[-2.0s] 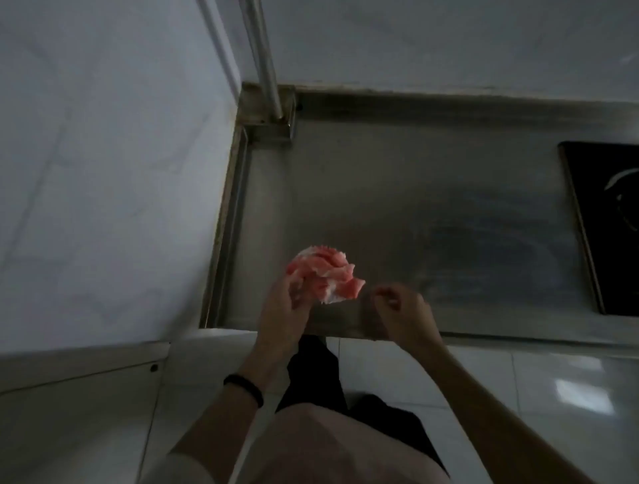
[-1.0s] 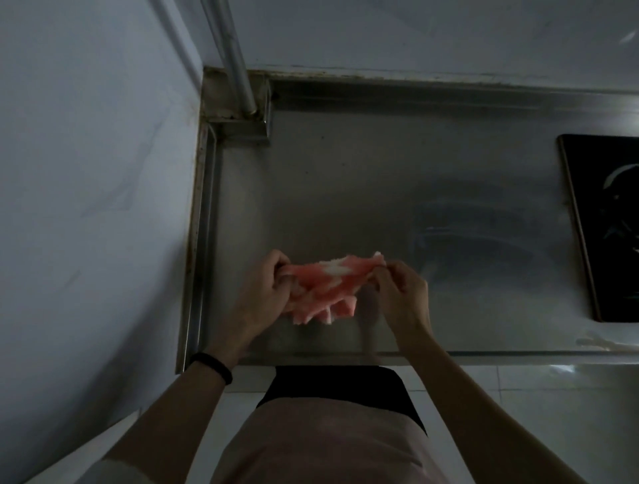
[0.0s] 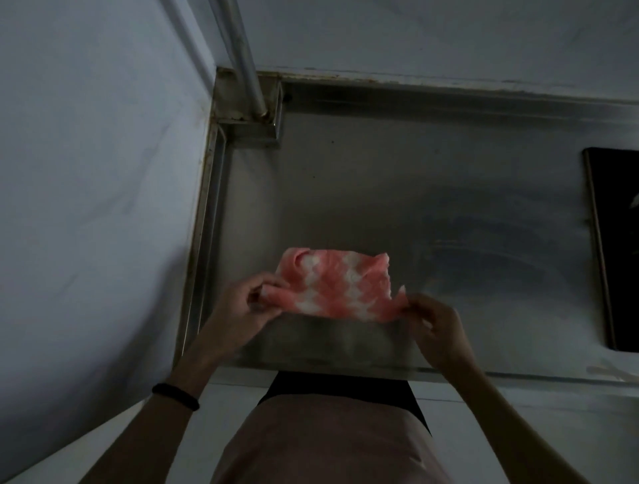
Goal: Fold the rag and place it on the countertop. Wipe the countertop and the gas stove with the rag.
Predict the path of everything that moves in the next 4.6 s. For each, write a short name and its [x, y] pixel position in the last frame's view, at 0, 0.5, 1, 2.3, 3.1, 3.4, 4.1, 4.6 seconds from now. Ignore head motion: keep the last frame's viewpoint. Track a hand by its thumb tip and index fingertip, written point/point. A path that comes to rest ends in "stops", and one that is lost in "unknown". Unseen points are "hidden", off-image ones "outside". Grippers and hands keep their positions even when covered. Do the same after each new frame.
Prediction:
pink and white patterned rag: [334, 285] [330, 313] [328, 302] [330, 290] [325, 278] [390, 284] [359, 276] [348, 304]
left hand: [285, 310]/[291, 288] [279, 317]/[293, 311] [291, 259]/[285, 256] [284, 315]/[283, 311] [324, 335]/[325, 289] [313, 335]/[319, 295] [282, 310]/[280, 279] [288, 288]/[290, 258]
right hand: [405, 312]/[391, 308] [393, 295]/[386, 299] [378, 251]/[384, 254] [373, 313]/[381, 319] [375, 275]/[381, 278] [436, 279]/[440, 284] [338, 272]/[376, 254] [325, 313]/[350, 283]

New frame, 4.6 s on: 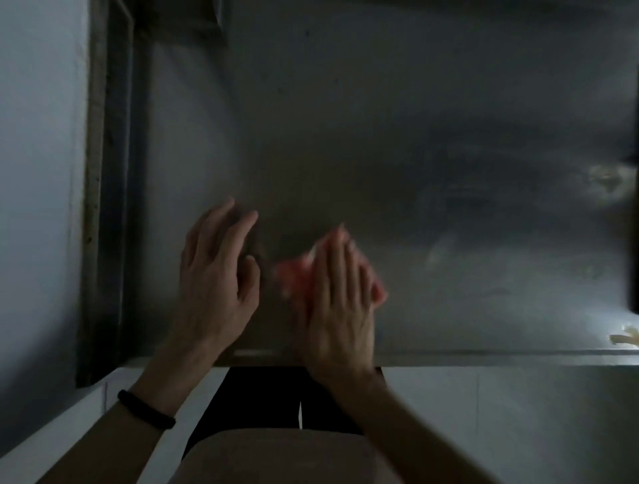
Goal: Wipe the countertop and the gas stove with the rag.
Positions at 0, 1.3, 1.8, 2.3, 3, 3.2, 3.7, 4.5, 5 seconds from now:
pink and white patterned rag: [332, 275] [446, 162] [460, 127] [461, 195] [424, 51] [428, 112] [443, 278] [439, 310] [617, 292]
left hand: [247, 258]/[248, 215] [360, 190]/[356, 139] [359, 191]/[354, 140] [359, 192]/[354, 141] [358, 196]/[352, 143] [360, 194]/[352, 144] stops
right hand: [301, 289]/[335, 247] [422, 173]/[449, 133] [437, 136]/[455, 92] [436, 209]/[455, 167] [402, 54]/[420, 14] [404, 122]/[428, 79] [419, 289]/[443, 246] [415, 315]/[445, 280] [596, 291]/[631, 264]

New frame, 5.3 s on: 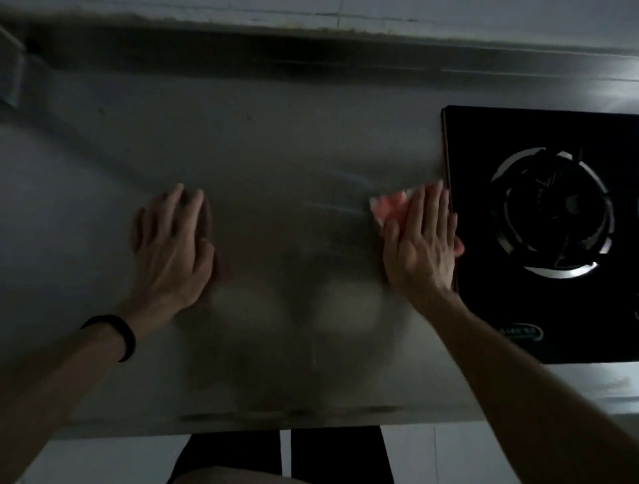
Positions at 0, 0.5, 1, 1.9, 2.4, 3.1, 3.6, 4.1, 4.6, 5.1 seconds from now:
pink and white patterned rag: [413, 220] [384, 382] [319, 129] [343, 110] [365, 338] [398, 150] [379, 275] [347, 173] [350, 340] [313, 364]
left hand: [201, 240]/[191, 191] [234, 217]/[223, 172] [236, 215]/[222, 170] [238, 219]/[223, 169] [238, 216]/[224, 170] [237, 215]/[221, 169] [236, 215]/[222, 168] [237, 216]/[224, 168] [237, 216]/[226, 169] [231, 216]/[222, 171]
right hand: [396, 224]/[429, 192] [358, 390]/[376, 349] [299, 136]/[308, 100] [322, 114]/[336, 80] [331, 332]/[361, 300] [376, 153]/[400, 117] [357, 295]/[367, 251] [329, 177]/[347, 146] [329, 355]/[342, 308] [287, 376]/[316, 337]

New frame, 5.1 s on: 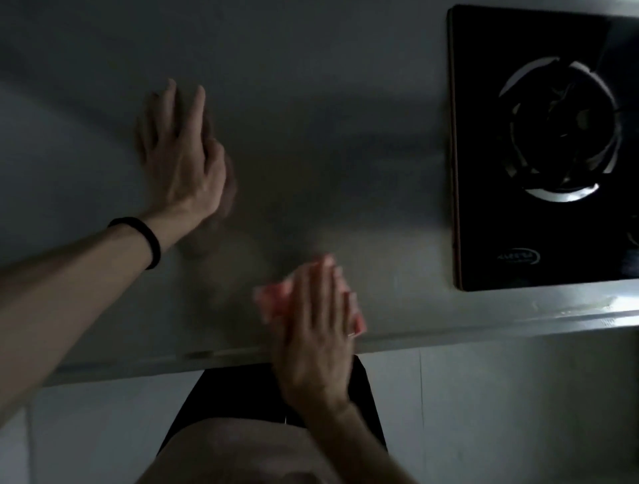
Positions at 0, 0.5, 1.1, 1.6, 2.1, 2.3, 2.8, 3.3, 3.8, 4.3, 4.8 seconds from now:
pink and white patterned rag: [310, 299] [465, 316] [424, 322] [569, 304] [474, 320] [517, 325] [556, 243] [493, 179] [489, 24] [482, 224] [622, 235]
left hand: [209, 142]/[193, 86] [366, 187]/[371, 131] [392, 189]/[399, 137] stops
right hand: [284, 312]/[311, 273] [453, 318]/[493, 299] [404, 326]/[429, 298] [562, 294]/[602, 289] [462, 316]/[479, 300] [521, 323]/[510, 300] [542, 280]/[545, 232] [454, 199]/[474, 153] [452, 27]/outside [448, 229]/[475, 194] [589, 227]/[624, 203]

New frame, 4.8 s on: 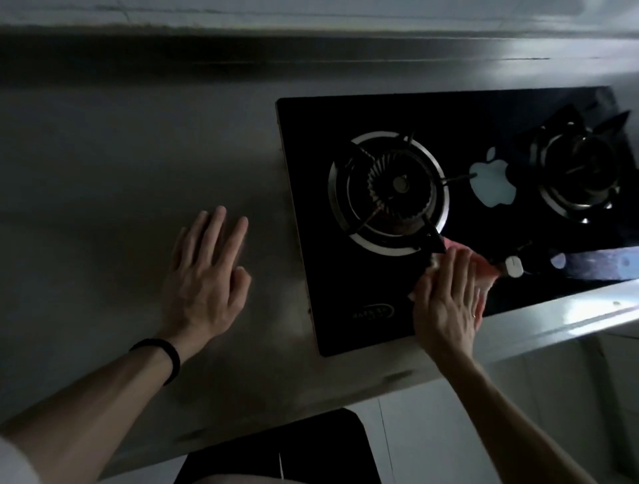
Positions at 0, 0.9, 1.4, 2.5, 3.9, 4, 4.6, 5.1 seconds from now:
pink and white patterned rag: [457, 279] [465, 260] [469, 164] [326, 127] [444, 270] [440, 277] [499, 301] [517, 308]
left hand: [238, 265]/[238, 217] [277, 235]/[262, 191] [276, 233]/[261, 191] [278, 233]/[258, 189] [278, 233]/[265, 188] [279, 233]/[266, 189] [332, 269]/[304, 221] [421, 342]/[407, 280]
right hand: [429, 276]/[457, 249] [444, 263]/[462, 230] [447, 192]/[452, 138] [337, 122]/[312, 110] [433, 295]/[429, 254] [430, 305]/[428, 261] [470, 327]/[494, 286] [482, 334]/[514, 288]

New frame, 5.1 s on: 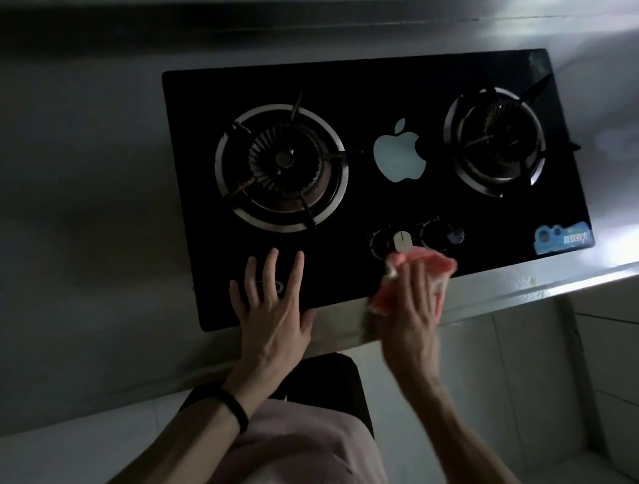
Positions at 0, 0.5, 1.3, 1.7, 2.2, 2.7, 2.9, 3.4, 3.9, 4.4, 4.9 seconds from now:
pink and white patterned rag: [413, 284] [417, 254] [510, 245] [395, 304] [507, 288] [422, 313] [487, 292] [493, 292] [459, 187] [547, 236] [483, 250]
left hand: [314, 318]/[297, 256] [312, 312]/[295, 253] [317, 297]/[300, 250] [316, 297]/[301, 251] [360, 301]/[341, 252] [387, 280]/[360, 234] [387, 279]/[360, 233] [384, 281]/[358, 235] [390, 282]/[360, 234] [387, 287]/[359, 239] [381, 289]/[357, 241]
right hand: [381, 310]/[410, 264] [402, 275]/[410, 231] [486, 258]/[502, 227] [384, 340]/[382, 293] [490, 310]/[493, 277] [410, 343]/[407, 302] [486, 328]/[478, 284] [483, 313]/[479, 279] [457, 212]/[435, 183] [534, 248]/[535, 221] [459, 277]/[473, 232]

